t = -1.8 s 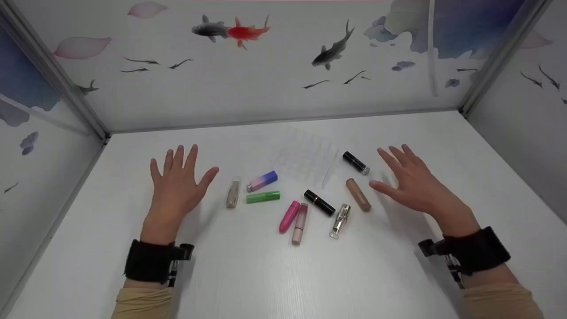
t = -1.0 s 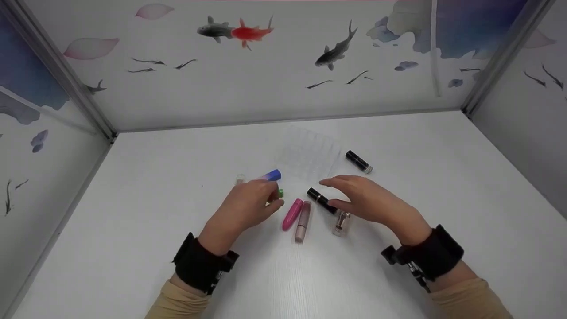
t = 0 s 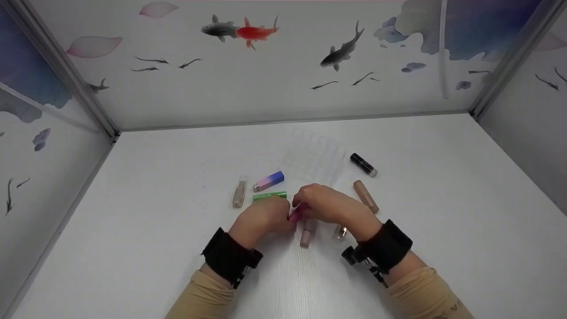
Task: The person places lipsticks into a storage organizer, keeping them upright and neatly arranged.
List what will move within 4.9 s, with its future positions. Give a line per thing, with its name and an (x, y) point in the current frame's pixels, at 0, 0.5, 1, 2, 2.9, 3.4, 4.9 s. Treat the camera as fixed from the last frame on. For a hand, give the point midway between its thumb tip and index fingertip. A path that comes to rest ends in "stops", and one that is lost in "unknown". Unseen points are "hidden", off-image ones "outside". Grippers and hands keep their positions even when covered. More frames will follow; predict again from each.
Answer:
hot pink lipstick: (296, 214) (290, 197) (302, 164) (326, 159) (329, 165) (329, 170) (328, 175)
left hand: (292, 221) (291, 200) (305, 161) (328, 156) (331, 166) (330, 171) (331, 178)
right hand: (302, 211) (299, 200) (305, 169) (330, 151) (333, 159) (332, 164) (332, 171)

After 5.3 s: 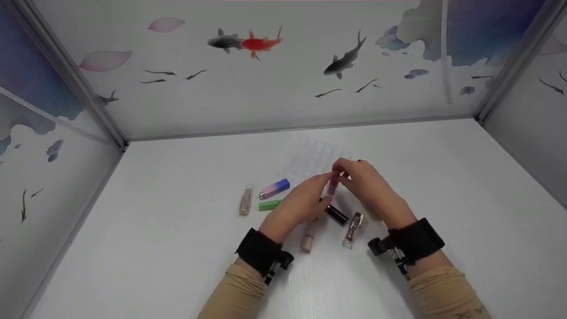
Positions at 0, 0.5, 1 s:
right hand: (338, 176) (339, 176) (344, 189)

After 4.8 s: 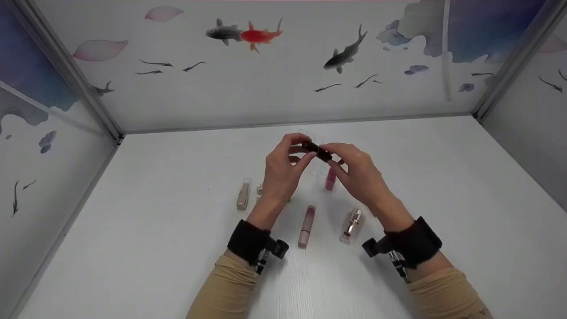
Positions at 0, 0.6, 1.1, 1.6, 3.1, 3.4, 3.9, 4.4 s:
black lipstick with gold band: (317, 152) (317, 153) (317, 160) (321, 166) (326, 168) (326, 169) stops
left hand: (316, 147) (318, 150) (321, 157) (322, 161) (328, 169) stops
right hand: (327, 156) (326, 154) (326, 158) (327, 161) (331, 168) stops

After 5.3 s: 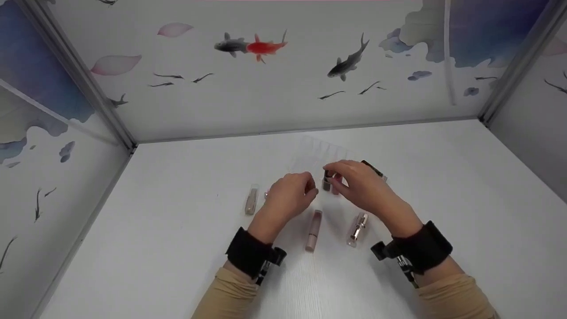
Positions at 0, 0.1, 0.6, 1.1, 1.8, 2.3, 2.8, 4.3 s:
pale pink lip gloss tube: (314, 230) (314, 230) (314, 230) (314, 227) (309, 205) (313, 177) (312, 163) (318, 165)
left hand: (319, 192) (318, 202) (313, 234) (310, 236) (312, 210) (318, 173) (316, 159) (323, 158)
right hand: (331, 178) (329, 186) (328, 210) (325, 217) (322, 209) (320, 185) (323, 164) (329, 165)

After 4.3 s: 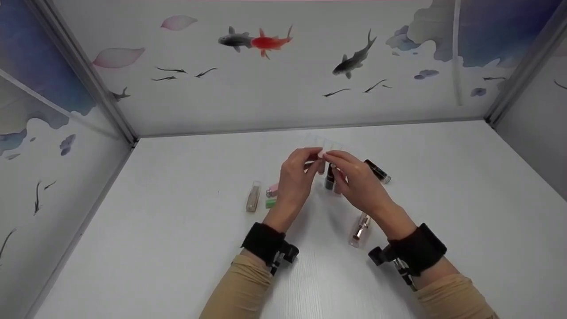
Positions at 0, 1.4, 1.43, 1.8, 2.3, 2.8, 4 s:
left hand: (326, 156) (327, 163) (327, 163) (327, 164) (327, 165) (327, 166) (351, 208)
right hand: (332, 164) (334, 169) (334, 169) (333, 171) (333, 172) (334, 170) (360, 197)

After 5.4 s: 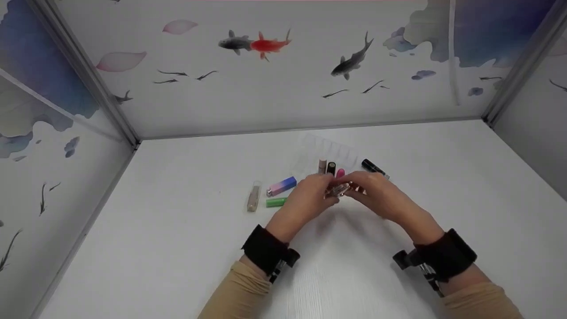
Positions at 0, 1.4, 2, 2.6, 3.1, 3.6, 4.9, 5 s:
clear and gold lipstick: (340, 189) (308, 152) (309, 157) (309, 159) (310, 158) (311, 157) (313, 164) (313, 165)
left hand: (341, 194) (313, 155) (312, 157) (315, 158) (315, 160) stops
right hand: (345, 190) (317, 157) (318, 161) (317, 162) (320, 162) (320, 162) (325, 164) (325, 164)

